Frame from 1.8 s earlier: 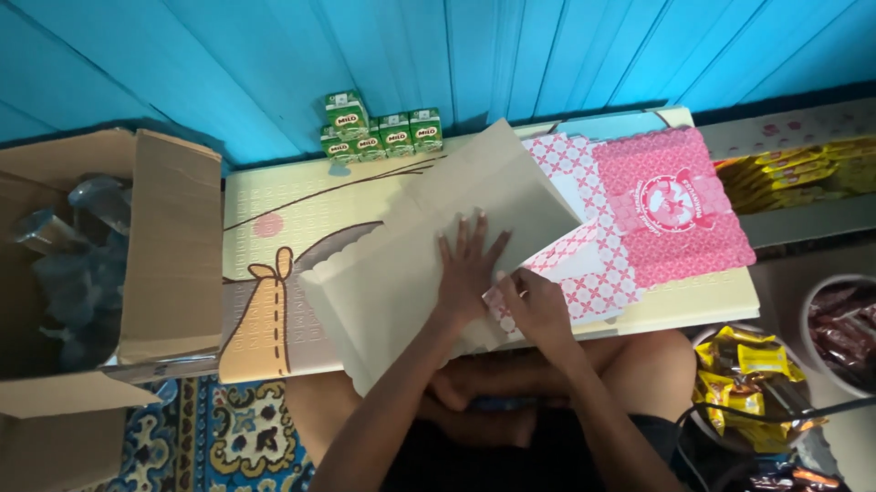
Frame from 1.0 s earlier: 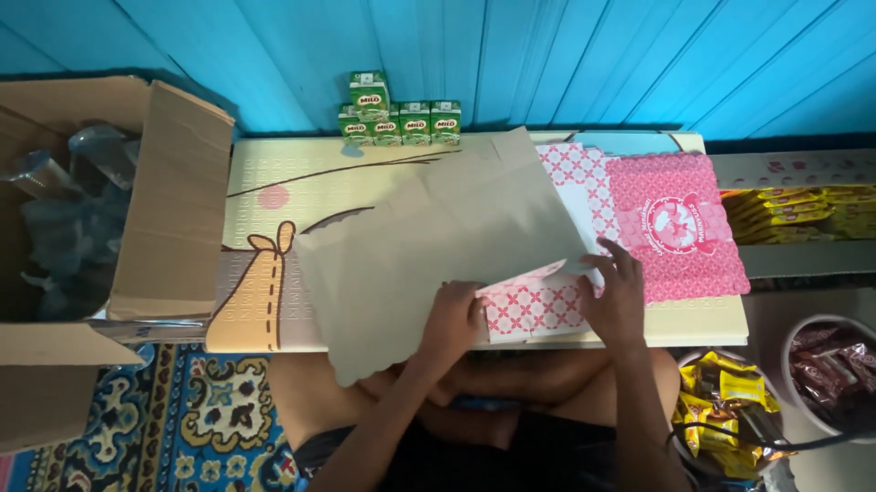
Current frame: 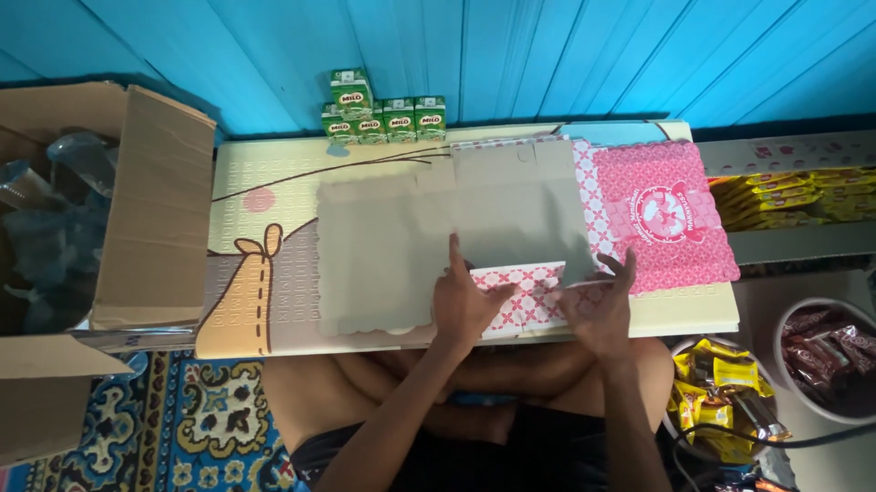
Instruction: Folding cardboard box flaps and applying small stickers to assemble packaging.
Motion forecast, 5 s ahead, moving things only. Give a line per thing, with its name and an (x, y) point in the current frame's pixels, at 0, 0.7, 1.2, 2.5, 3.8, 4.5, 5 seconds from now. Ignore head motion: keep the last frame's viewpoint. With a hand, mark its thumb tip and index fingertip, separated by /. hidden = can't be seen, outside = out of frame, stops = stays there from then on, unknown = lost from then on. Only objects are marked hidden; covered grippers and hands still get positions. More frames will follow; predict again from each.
cardboard box blank, grey inside with pink patterned outside: (463, 242) (462, 242) (465, 242) (461, 244) (488, 239) stops
left hand: (517, 287)/(450, 236) (506, 300)/(447, 241) (522, 295)/(453, 238) (499, 304)/(458, 251) (477, 337)/(474, 307) (471, 324)/(475, 305) (460, 325)/(461, 285)
right hand: (551, 295)/(635, 253) (543, 299)/(644, 246) (545, 298)/(642, 240) (542, 297)/(634, 240) (535, 327)/(551, 295) (501, 328)/(489, 306) (501, 324)/(490, 300)

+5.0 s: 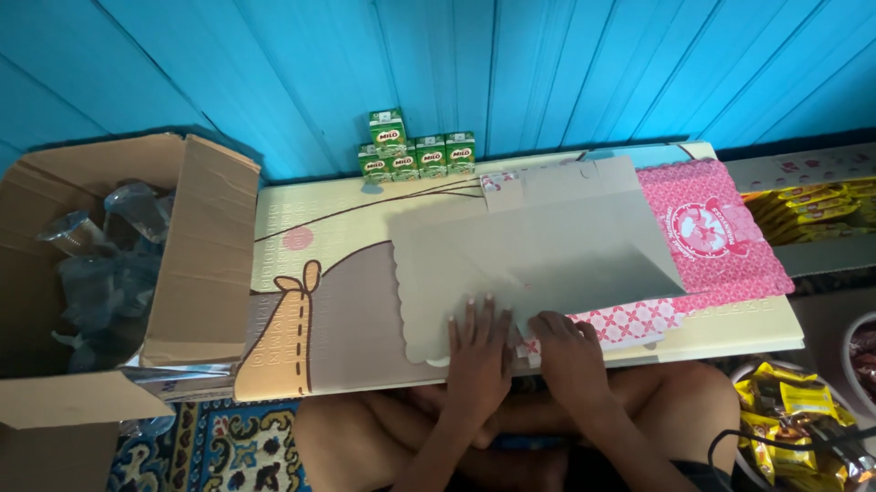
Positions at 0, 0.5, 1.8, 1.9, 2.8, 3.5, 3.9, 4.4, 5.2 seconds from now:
left hand: (506, 350)/(505, 310) (507, 347)/(502, 307) (506, 343)/(505, 308) (505, 341)/(505, 308) (517, 326)/(510, 297) (516, 323)/(501, 280) (517, 321)/(500, 279) stops
right hand: (547, 349)/(535, 325) (531, 339)/(526, 332) (548, 332)/(544, 321) (549, 340)/(547, 327) (543, 322)/(546, 317) (545, 317)/(551, 309) (539, 312)/(551, 307) (547, 314)/(557, 308) (554, 302)/(564, 283)

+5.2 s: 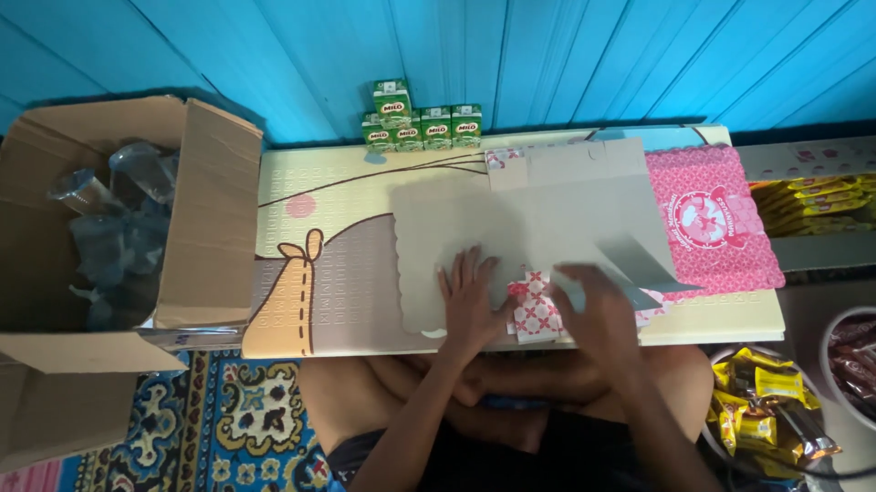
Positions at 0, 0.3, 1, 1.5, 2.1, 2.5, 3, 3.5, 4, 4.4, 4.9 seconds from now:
left hand: (517, 300)/(497, 261) (522, 299)/(494, 260) (510, 296)/(502, 294) stops
right hand: (548, 288)/(559, 269) (509, 366)/(522, 322) (495, 349)/(529, 304) (498, 342)/(530, 298) (488, 346)/(518, 303) (485, 350)/(511, 299) (494, 343)/(525, 298) (495, 343)/(527, 294) (489, 350)/(514, 301) (485, 350)/(510, 302) (494, 353)/(510, 300)

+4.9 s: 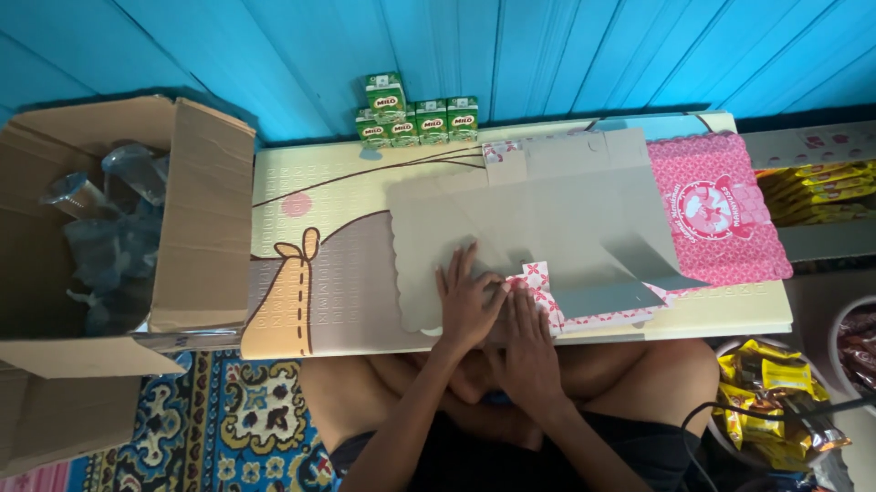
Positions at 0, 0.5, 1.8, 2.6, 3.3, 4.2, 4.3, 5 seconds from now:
cardboard box blank, grey inside with pink patterned outside: (532, 231) (533, 232) (563, 235) stops
left hand: (507, 290)/(501, 286) (522, 304)/(524, 265) (577, 291)/(570, 239) (574, 290)/(572, 235) (571, 291)/(572, 235) (557, 293)/(565, 235) (575, 290)/(570, 235) (568, 289)/(567, 236)
right hand: (493, 348)/(510, 295) (538, 355)/(536, 340) (590, 326)/(594, 317) (547, 343)/(582, 302) (551, 346)/(577, 293) (570, 307)/(558, 283) (576, 315)/(566, 302) (570, 315)/(567, 310)

